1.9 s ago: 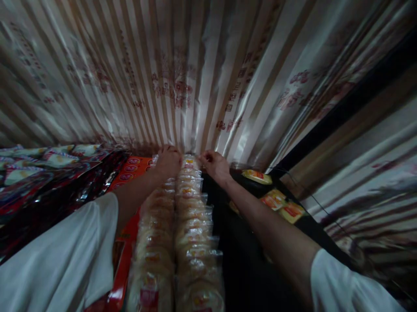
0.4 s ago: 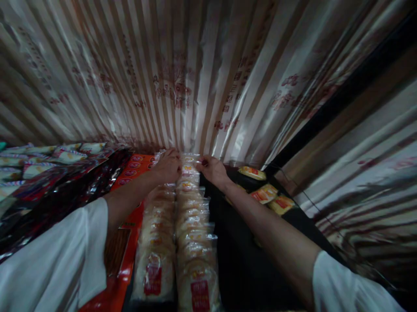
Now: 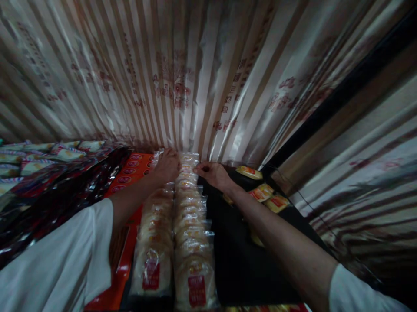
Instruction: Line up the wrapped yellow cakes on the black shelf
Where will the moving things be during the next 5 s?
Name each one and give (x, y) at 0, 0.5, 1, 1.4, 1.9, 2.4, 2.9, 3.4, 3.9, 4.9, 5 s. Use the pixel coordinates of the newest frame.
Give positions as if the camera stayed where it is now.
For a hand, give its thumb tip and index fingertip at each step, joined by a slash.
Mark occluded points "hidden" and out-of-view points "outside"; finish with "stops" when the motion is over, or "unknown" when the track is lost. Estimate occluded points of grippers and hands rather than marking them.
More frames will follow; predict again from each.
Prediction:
left hand: (178, 165)/(179, 166) (180, 173)/(179, 174) (179, 169)/(180, 172) (181, 172)/(179, 174) (178, 169)/(177, 172) (181, 177)/(179, 168) (179, 182)/(178, 177) (184, 192)/(179, 186) (183, 189)/(178, 185) (176, 190)/(177, 190) (177, 191)/(177, 190)
right hand: (196, 171)/(197, 173) (196, 167)/(197, 171) (197, 172)/(197, 175) (197, 167)/(195, 170) (197, 185)/(201, 189) (195, 176)/(197, 181) (197, 194)/(200, 199) (195, 183)/(197, 188) (198, 194)/(199, 197) (196, 208)/(198, 210) (196, 203)/(198, 207)

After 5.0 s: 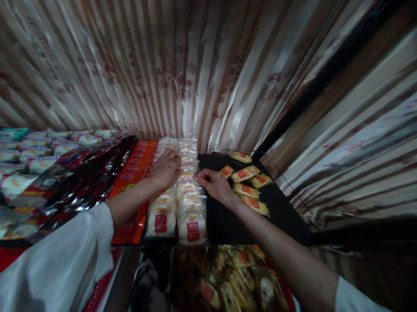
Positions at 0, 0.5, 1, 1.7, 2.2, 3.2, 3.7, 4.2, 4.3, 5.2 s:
clear packet of white rice crackers: (192, 228) (192, 228) (192, 228) (192, 228) (192, 228) (192, 229) (188, 219) (188, 219) (188, 220) (186, 217)
left hand: (181, 169)/(180, 168) (179, 178)/(178, 178) (179, 178)/(179, 177) (179, 183)/(179, 183) (182, 182)/(180, 180) (182, 193)/(179, 190) (180, 232)/(167, 212) (188, 229)/(180, 208) (189, 229)/(184, 208) (193, 223)/(179, 204)
right hand: (195, 177)/(197, 181) (195, 173)/(197, 177) (197, 186)/(200, 189) (197, 195)/(202, 201) (199, 189)/(201, 196) (202, 209)/(204, 215) (199, 202)/(200, 207) (200, 203)/(200, 199) (200, 196)/(202, 184) (169, 159)/(176, 150)

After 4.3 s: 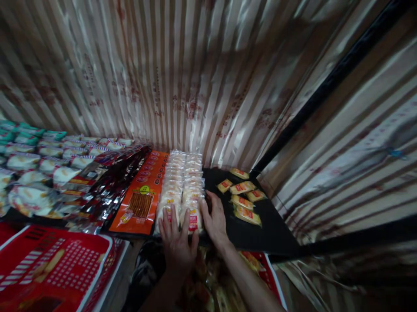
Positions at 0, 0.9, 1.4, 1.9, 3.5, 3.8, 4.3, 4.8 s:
left hand: (192, 229)/(188, 210) (195, 224)/(185, 205) (194, 226)/(184, 206) (196, 226)/(185, 205) (189, 222)/(180, 203) (185, 223)/(182, 205) (200, 260)/(207, 258) (196, 273)/(202, 260)
right hand: (203, 200)/(205, 192) (178, 168)/(184, 161) (173, 163)/(178, 156) (202, 156)/(203, 151) unknown

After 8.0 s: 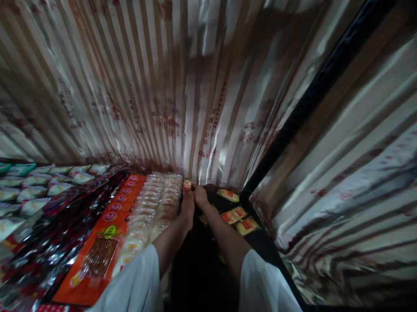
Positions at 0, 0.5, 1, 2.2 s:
right hand: (188, 190)/(188, 190) (187, 189)/(189, 188) (211, 206)/(208, 201) outside

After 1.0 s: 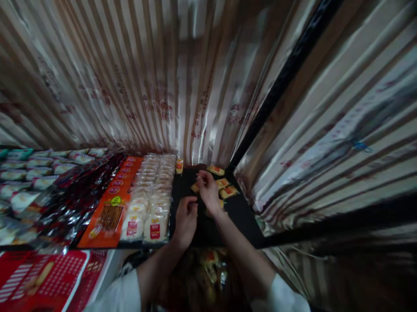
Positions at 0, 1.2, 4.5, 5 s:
left hand: (193, 205)/(196, 200) outside unknown
right hand: (200, 176)/(199, 173) outside (183, 174)/(182, 171) (184, 173)/(182, 169)

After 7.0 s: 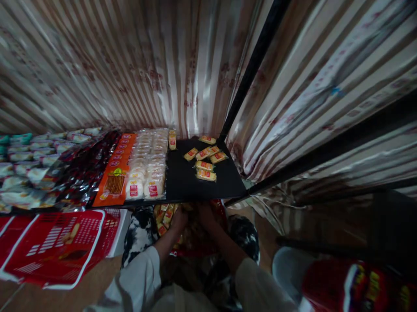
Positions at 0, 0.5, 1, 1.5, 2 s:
wrapped yellow cake with red label: hidden (190, 214) (194, 215) (191, 193) (181, 157)
right hand: (200, 210)/(194, 202) (199, 215)/(195, 213) (201, 206)/(198, 209) (189, 201)/(191, 200) (183, 163)/(182, 159)

